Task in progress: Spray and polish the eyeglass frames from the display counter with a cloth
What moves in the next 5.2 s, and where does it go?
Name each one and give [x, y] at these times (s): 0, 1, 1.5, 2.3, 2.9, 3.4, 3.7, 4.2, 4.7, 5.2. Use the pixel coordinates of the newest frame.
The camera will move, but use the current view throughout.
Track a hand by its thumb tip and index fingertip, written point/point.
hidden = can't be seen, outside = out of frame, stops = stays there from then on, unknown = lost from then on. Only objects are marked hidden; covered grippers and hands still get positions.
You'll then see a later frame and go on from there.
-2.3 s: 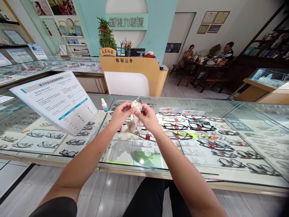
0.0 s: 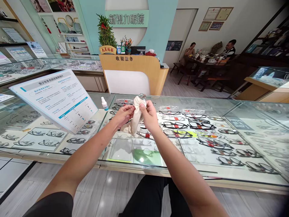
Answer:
beige cleaning cloth: [135, 115] [132, 116] [129, 115] [128, 116] [128, 117] [127, 116] [128, 116] [128, 116] [129, 116] [134, 119]
translucent brown eyeglasses: [140, 102] [135, 104] [133, 103] [133, 104] [133, 105] [132, 104] [132, 102] [133, 104] [134, 105] [141, 100]
left hand: [135, 108]/[134, 109] [133, 102]/[132, 104] [131, 101]/[130, 102] [134, 105]/[133, 105] [133, 105]/[131, 105] [135, 106]/[132, 106] [134, 105]/[131, 105] [136, 107]/[131, 105] [129, 100]/[132, 102] [136, 105]/[138, 110]
right hand: [141, 103]/[142, 108] [138, 107]/[139, 108] [132, 109]/[133, 110] [132, 112]/[132, 114] [131, 112]/[131, 115] [132, 111]/[132, 113] [131, 109]/[131, 113] [130, 110]/[132, 114] [135, 107]/[134, 110] [142, 103]/[141, 103]

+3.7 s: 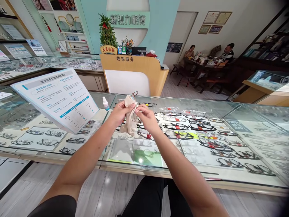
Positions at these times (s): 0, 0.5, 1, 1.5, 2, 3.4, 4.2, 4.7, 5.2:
beige cleaning cloth: [131, 116] [131, 116] [134, 116] [139, 119] [139, 120] [138, 121] [110, 116] [99, 124] [115, 114]
translucent brown eyeglasses: [135, 102] [135, 104] [137, 105] [144, 101] [143, 101] [143, 102] [151, 99] stops
left hand: [137, 105]/[134, 106] [139, 107]/[134, 105] [132, 100]/[134, 102] [139, 105]/[140, 111] [147, 116]/[143, 112] [144, 107]/[140, 109] [103, 84]/[105, 96] [104, 103]/[103, 108] [113, 96]/[112, 99]
right hand: [134, 109]/[133, 113] [133, 111]/[134, 115] [138, 107]/[137, 110] [146, 103]/[144, 104] [144, 103]/[142, 105] [142, 104]/[137, 105] [153, 99]/[150, 100] [152, 100]/[148, 102] [150, 101]/[148, 105]

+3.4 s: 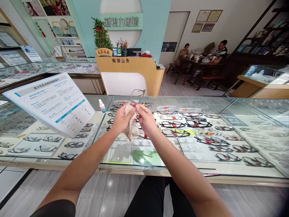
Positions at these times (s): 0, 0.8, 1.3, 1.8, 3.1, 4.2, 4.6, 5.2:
beige cleaning cloth: [131, 122] [104, 118] [96, 127] [109, 116] [97, 119] stops
translucent brown eyeglasses: [137, 102] [144, 99] [143, 99] [142, 99] [138, 104] [128, 100] [128, 86] [138, 51]
left hand: [138, 108]/[136, 109] [96, 87]/[99, 99] [100, 106]/[99, 111] [108, 98]/[106, 101] [111, 100]/[109, 96] [123, 101]/[109, 89] [124, 89]/[106, 74] [137, 68]/[98, 32]
right hand: [135, 105]/[132, 106] [146, 99]/[144, 100] [145, 100]/[142, 102] [143, 101]/[142, 105] [139, 105]/[139, 110] [150, 100]/[153, 93] [150, 93]/[152, 88] [151, 76]/[190, 15]

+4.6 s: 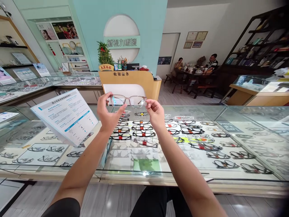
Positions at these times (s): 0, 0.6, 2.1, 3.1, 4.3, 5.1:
translucent brown eyeglasses: [128, 100] [133, 81] [147, 82] [149, 84] [142, 81] [139, 79]
left hand: [124, 102]/[111, 92] [133, 90]/[108, 72] [140, 92]/[127, 70] [144, 95]/[128, 73] [141, 93]/[121, 71] [136, 89]/[120, 73]
right hand: [146, 105]/[147, 101] [143, 95]/[162, 64] [153, 91]/[163, 74] [155, 92]/[161, 82] [149, 92]/[163, 68] [156, 90]/[160, 69]

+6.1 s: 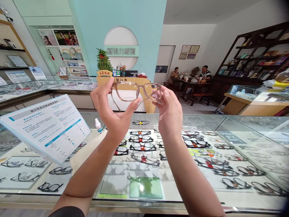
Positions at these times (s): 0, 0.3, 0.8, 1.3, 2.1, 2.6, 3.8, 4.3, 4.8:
translucent brown eyeglasses: [141, 91] [148, 92] [148, 92] [148, 92] [147, 93] [148, 93] [150, 94] [155, 103] [155, 103]
left hand: [141, 102]/[112, 79] [146, 103]/[123, 79] [144, 101]/[123, 78] [145, 103]/[122, 78] [143, 103]/[121, 77] [144, 105]/[123, 77] [144, 109]/[123, 79] [142, 110]/[136, 80] [142, 111]/[135, 80]
right hand: [165, 89]/[157, 87] [177, 89]/[170, 85] [180, 91]/[174, 83] [179, 92]/[174, 83] [180, 92]/[173, 86] [181, 93]/[170, 82] [172, 90]/[165, 90] [151, 101]/[148, 104] [148, 104]/[146, 107]

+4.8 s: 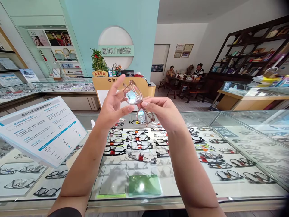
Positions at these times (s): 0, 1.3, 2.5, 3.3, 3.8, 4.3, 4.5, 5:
translucent brown eyeglasses: [139, 102] [147, 118] hidden [147, 130] hidden hidden hidden hidden
black eyeglasses with yellow tag: [137, 122] [137, 122] [137, 122] [131, 117] [130, 128] [131, 130] [131, 129] [129, 128]
left hand: [135, 110]/[127, 80] [139, 120]/[138, 121] unknown
right hand: [140, 103]/[139, 106] [159, 93]/[164, 103] [159, 107]/[152, 101] [150, 119]/[144, 110] [137, 132]/[138, 127] [135, 135]/[136, 131] [135, 135]/[136, 132] [133, 132]/[133, 131]

